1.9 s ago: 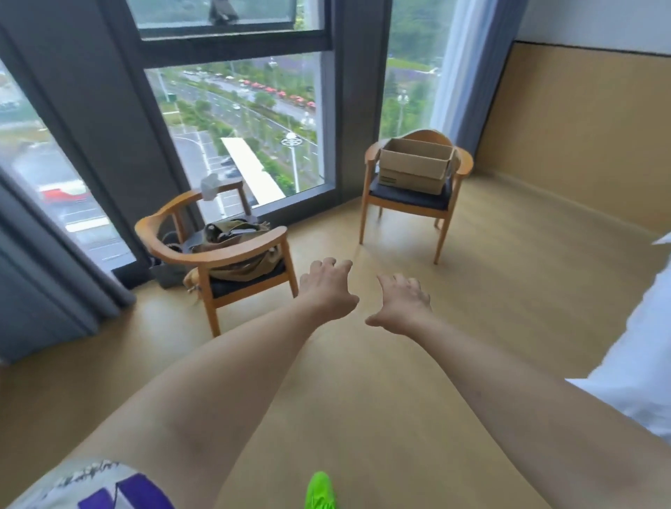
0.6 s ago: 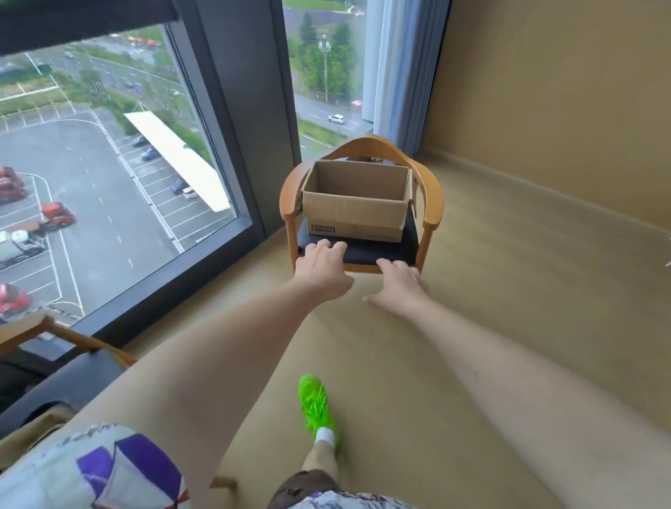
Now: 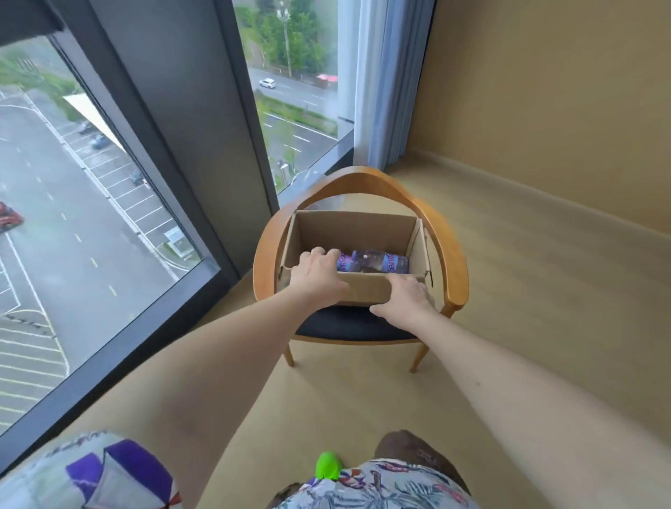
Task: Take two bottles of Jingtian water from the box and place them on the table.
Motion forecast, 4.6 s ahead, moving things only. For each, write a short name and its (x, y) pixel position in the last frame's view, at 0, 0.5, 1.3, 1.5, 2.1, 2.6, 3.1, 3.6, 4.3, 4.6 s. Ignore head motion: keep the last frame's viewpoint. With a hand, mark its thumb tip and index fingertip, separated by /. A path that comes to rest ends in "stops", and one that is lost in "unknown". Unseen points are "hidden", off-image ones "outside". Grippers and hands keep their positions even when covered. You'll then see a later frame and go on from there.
Jingtian water bottle with lavender cap: hidden (334, 259) (323, 284) (321, 287) (321, 282) (313, 238) (292, 133) (214, 69) outside outside
Jingtian water bottle with lavender cap: hidden (362, 262) (360, 291) (357, 294) (360, 282) (357, 245) (329, 127) (255, 57) outside outside
left hand: (345, 282)/(336, 253) (339, 241)/(330, 227) (330, 280)/(338, 274) (329, 283)/(338, 278) (329, 280)/(331, 271) (318, 244)/(313, 226) (304, 135)/(287, 122) (222, 54)/(193, 53) outside unknown
right hand: (368, 306)/(387, 278) (365, 257)/(374, 243) (355, 291)/(360, 285) (352, 294)/(353, 288) (354, 287)/(363, 279) (349, 248)/(366, 253) (318, 144)/(328, 141) (247, 77)/(245, 61) outside outside

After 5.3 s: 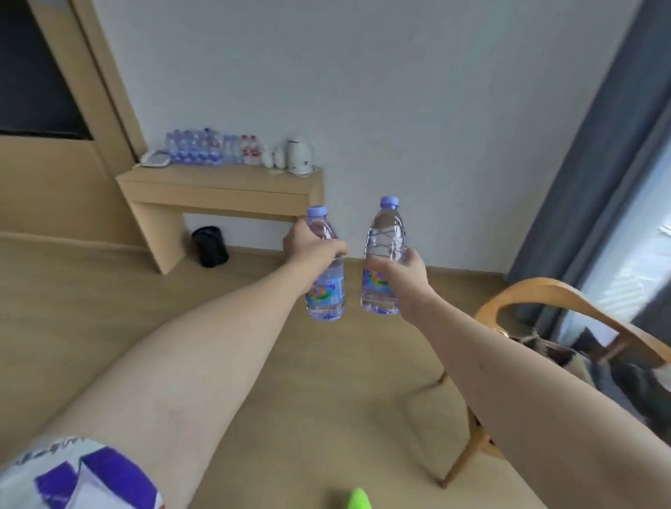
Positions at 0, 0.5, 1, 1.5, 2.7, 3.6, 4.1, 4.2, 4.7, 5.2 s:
Jingtian water bottle with lavender cap: (323, 265) (227, 199) (202, 177) (191, 151) (214, 147) (225, 145) (224, 141) stops
Jingtian water bottle with lavender cap: (384, 257) (271, 183) (232, 165) (217, 144) (230, 142) (237, 146) (235, 143) stops
left hand: (347, 247)/(327, 232) (243, 186)/(225, 178) (214, 169)/(202, 162) (202, 146)/(194, 142) (226, 146)/(221, 143) (234, 146)/(229, 144) (231, 142)/(226, 139) stops
right hand: (363, 264)/(383, 256) (255, 189)/(269, 183) (219, 170)/(232, 167) (207, 147)/(221, 147) (224, 145)/(236, 143) (235, 152)/(240, 148) (235, 146)/(240, 143) stops

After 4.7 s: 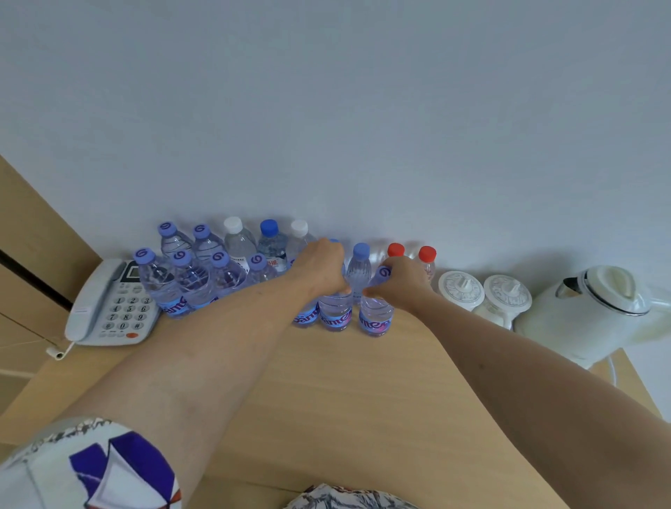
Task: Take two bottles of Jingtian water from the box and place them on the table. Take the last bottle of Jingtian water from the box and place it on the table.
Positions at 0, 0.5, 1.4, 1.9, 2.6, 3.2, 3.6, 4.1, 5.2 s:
Jingtian water bottle with lavender cap: (335, 299) (334, 298) (332, 298) (337, 278) hidden hidden hidden hidden hidden
Jingtian water bottle with lavender cap: (376, 301) (370, 298) (367, 298) (376, 277) hidden hidden hidden hidden hidden
left hand: (346, 290)/(332, 275) (344, 292)/(336, 276) (344, 280)/(337, 269) (451, 302)/(455, 265) outside unknown
right hand: (366, 292)/(390, 284) (359, 290)/(380, 280) (367, 289)/(382, 258) (461, 333)/(501, 296) outside unknown

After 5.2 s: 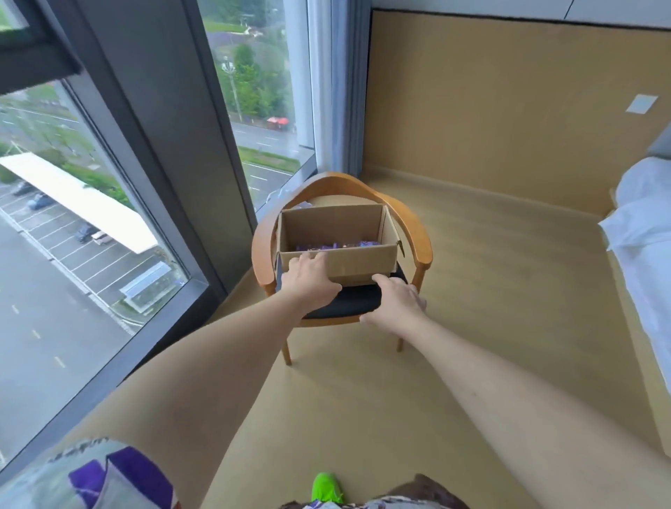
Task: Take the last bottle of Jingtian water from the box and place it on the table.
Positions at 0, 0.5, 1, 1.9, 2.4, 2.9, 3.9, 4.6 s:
Jingtian water bottle with lavender cap: hidden hidden (322, 236) (311, 267) (314, 277) (316, 267) (221, 219) outside
Jingtian water bottle with lavender cap: hidden (326, 251) (326, 251) (317, 253) (324, 260) (335, 247) (250, 181) outside
left hand: (338, 283)/(326, 258) (324, 230)/(314, 216) (324, 228)/(316, 223) (305, 267)/(309, 259) (308, 278)/(312, 268) (312, 270)/(311, 263) (230, 231)/(207, 219) outside
right hand: (358, 314)/(375, 276) (338, 243)/(350, 222) (341, 230)/(348, 221) (318, 258)/(319, 250) (328, 264)/(326, 253) (335, 253)/(338, 242) (249, 193)/(241, 176) outside

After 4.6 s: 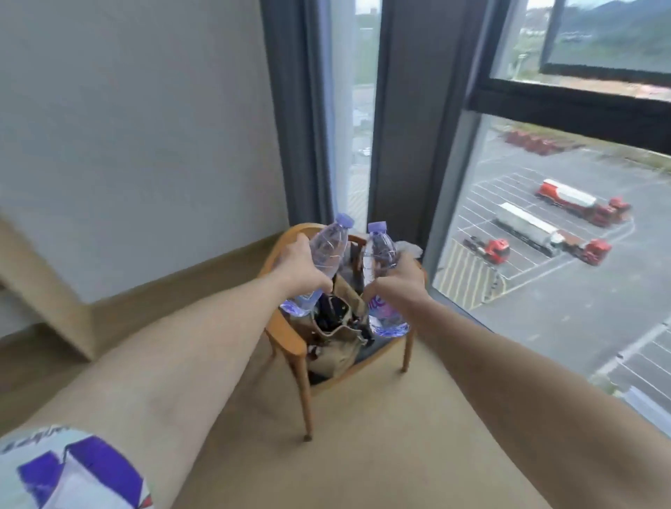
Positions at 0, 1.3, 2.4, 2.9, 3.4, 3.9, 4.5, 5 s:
Jingtian water bottle with lavender cap: (319, 265) outside outside outside outside outside outside outside
Jingtian water bottle with lavender cap: (385, 281) outside outside outside outside outside outside outside
left hand: (336, 288)/(311, 254) outside outside outside outside outside outside outside
right hand: (362, 296)/(384, 266) outside outside outside outside outside outside outside

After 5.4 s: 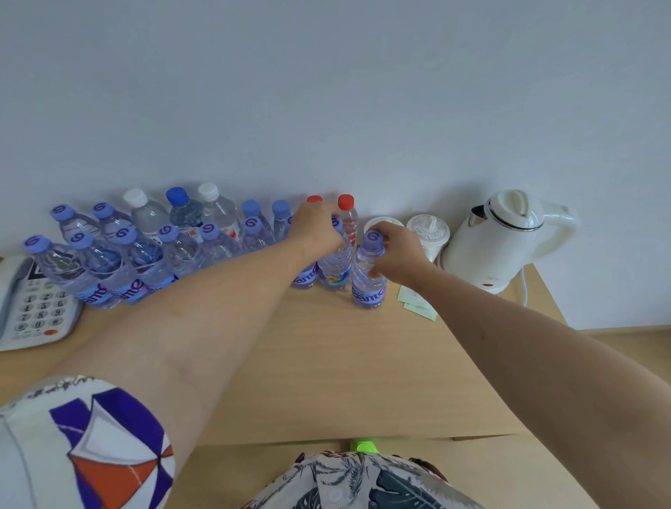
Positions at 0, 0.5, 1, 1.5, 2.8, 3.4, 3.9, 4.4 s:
Jingtian water bottle with lavender cap: (369, 271) (370, 271) (370, 271) (369, 271) (84, 343) (17, 315) (6, 314) outside
left hand: (333, 238)/(334, 229) (342, 231)/(332, 230) (338, 234)/(333, 229) (354, 232)/(331, 222) (21, 272)/(10, 255) outside outside outside
right hand: (373, 273)/(368, 242) (373, 273)/(367, 240) (372, 273)/(367, 240) (368, 276)/(366, 241) (107, 334)/(110, 290) (55, 303)/(46, 277) (18, 310)/(34, 271) (13, 305)/(35, 271)

